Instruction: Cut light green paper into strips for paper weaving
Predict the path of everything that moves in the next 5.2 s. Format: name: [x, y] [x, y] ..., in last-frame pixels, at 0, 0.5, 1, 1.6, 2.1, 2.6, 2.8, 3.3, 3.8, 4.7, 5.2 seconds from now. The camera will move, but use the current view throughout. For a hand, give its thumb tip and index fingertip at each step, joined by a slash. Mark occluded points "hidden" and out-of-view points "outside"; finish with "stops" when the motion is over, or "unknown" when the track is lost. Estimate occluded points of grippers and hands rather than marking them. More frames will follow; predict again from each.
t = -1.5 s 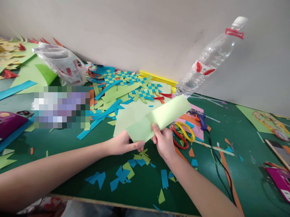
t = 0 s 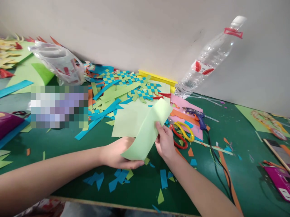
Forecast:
long light green paper piece: [148, 130] [148, 134] [147, 135] [148, 136] [148, 138] [147, 143] [147, 146] [146, 152] [147, 153] [135, 125] [126, 135]
scissors with red and yellow handles: [179, 132] [179, 132] [179, 132] [179, 132] [179, 132] [179, 132] [179, 132] [179, 132] [179, 132] [179, 132] [174, 127]
left hand: [143, 164]/[138, 164] [145, 170]/[137, 172] [145, 172]/[137, 173] [145, 174]/[142, 173] [145, 176]/[143, 175] [145, 181]/[140, 176] [145, 186]/[143, 184] [144, 190]/[139, 188] [143, 191]/[134, 189] [120, 108]/[117, 104] [141, 143]/[152, 137]
right hand: [157, 121]/[156, 131] [156, 122]/[153, 130] [154, 123]/[153, 130] [155, 123]/[152, 127] [156, 122]/[153, 127] [155, 122]/[152, 124] [157, 121]/[153, 124] [160, 119]/[154, 125] [165, 117]/[160, 122] [159, 123]/[158, 124] [176, 128]/[179, 124]

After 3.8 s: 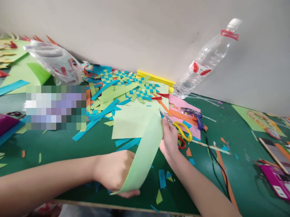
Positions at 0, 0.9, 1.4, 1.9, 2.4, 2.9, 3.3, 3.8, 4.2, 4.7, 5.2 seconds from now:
long light green paper piece: [145, 154] [134, 126] [125, 136] [121, 135] stops
scissors with red and yellow handles: [177, 129] [177, 129] [172, 127] [172, 128] [172, 126] [171, 132] [169, 137] [168, 139] stops
left hand: [141, 192]/[133, 190] [118, 108]/[115, 105] [140, 144]/[151, 137] [135, 139]/[147, 134] [136, 139]/[146, 132] [136, 135]/[143, 125] [136, 133]/[141, 121] [136, 134]/[143, 125] stops
right hand: [164, 118]/[158, 122] [158, 124]/[156, 124] [174, 128]/[177, 124] [172, 131]/[177, 127] [172, 130]/[178, 124] [173, 139]/[174, 126] [175, 142]/[172, 131] [174, 143]/[170, 131] [175, 143]/[170, 131] [175, 143]/[170, 132] [176, 144]/[169, 134]

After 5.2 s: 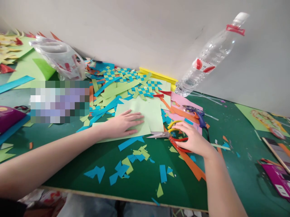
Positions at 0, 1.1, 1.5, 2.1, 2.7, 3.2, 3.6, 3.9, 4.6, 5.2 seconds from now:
long light green paper piece: [122, 128] [122, 129] [122, 128] [122, 128] [122, 128] [124, 129] [125, 131] [128, 130] stops
scissors with red and yellow handles: [170, 136] [169, 135] [169, 135] [165, 136] [162, 136] [164, 137] [165, 138] [164, 137] [162, 138] [159, 140]
left hand: [138, 131]/[146, 122] [137, 131]/[147, 126] [138, 131]/[147, 126] [137, 131]/[147, 125] [137, 128]/[147, 125] [141, 130]/[150, 126] [141, 130]/[145, 128] [139, 132]/[147, 127] [140, 129]/[149, 126] [140, 129]/[150, 126]
right hand: [177, 140]/[171, 130] [175, 141]/[171, 129] [175, 140]/[171, 129] [170, 142]/[166, 132] [167, 142]/[163, 132] [168, 142]/[165, 132] [170, 143]/[167, 133] [169, 143]/[166, 132] [166, 145]/[163, 133] [165, 146]/[161, 135]

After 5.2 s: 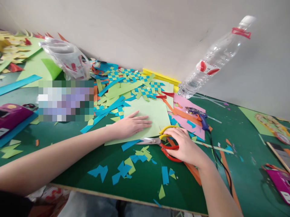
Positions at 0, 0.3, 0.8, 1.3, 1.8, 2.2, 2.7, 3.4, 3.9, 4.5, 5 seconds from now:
long light green paper piece: [133, 130] [135, 133] [136, 131] [136, 131] [137, 130] [138, 129] [142, 127] stops
scissors with red and yellow handles: [162, 142] [164, 141] [163, 141] [160, 143] [158, 144] [160, 143] [160, 142] [154, 143] [150, 144] [147, 145] [153, 148]
right hand: [167, 147]/[164, 136] [170, 147]/[167, 136] [169, 147]/[166, 136] [165, 148]/[162, 136] [163, 149]/[160, 137] [166, 149]/[162, 137] [164, 147]/[162, 136] [158, 150]/[156, 138] [154, 150]/[152, 139] [151, 151]/[149, 139] [162, 152]/[156, 140]

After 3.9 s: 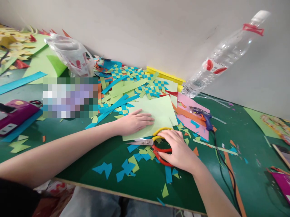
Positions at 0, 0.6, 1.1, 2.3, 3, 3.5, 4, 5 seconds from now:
long light green paper piece: [146, 125] [147, 125] [147, 125] hidden [149, 115] [139, 98] [136, 99] [138, 102]
scissors with red and yellow handles: [155, 143] [151, 144] [157, 147] [180, 123] [181, 123] [180, 122] [186, 127] [186, 127]
right hand: [158, 150]/[156, 138] [155, 150]/[153, 139] [166, 152]/[161, 139] [183, 127]/[188, 121] [183, 126]/[187, 117] [177, 128]/[179, 119] [157, 123]/[161, 115] [165, 122]/[167, 116]

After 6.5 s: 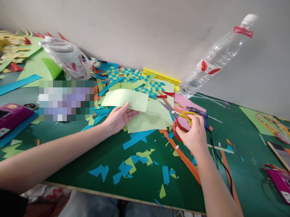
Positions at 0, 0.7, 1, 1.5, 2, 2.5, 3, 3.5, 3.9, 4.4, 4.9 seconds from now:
long light green paper piece: [125, 99] [135, 104] [135, 104] [134, 104] [134, 104] [133, 103] [133, 104] [135, 108] [141, 114] [143, 123] [148, 121]
scissors with red and yellow handles: [179, 119] [166, 127] [165, 127] [166, 126] [165, 125] [170, 123] [173, 122] stops
left hand: [130, 102]/[135, 102] [133, 107]/[138, 112] [133, 108]/[138, 111] [132, 107]/[140, 108] [132, 107]/[140, 108] [132, 106]/[138, 106] [134, 108]/[139, 106] [137, 111]/[140, 105] [142, 118]/[145, 113] [148, 141]/[154, 124] [147, 141]/[152, 119]
right hand: [177, 125]/[184, 115] [165, 133]/[172, 119] [164, 133]/[171, 120] [166, 132]/[171, 120] [167, 130]/[171, 120] [171, 128]/[175, 118] [172, 126]/[177, 120] [172, 127]/[176, 119] [171, 126]/[172, 119] [163, 131]/[162, 131] [163, 132]/[161, 132]

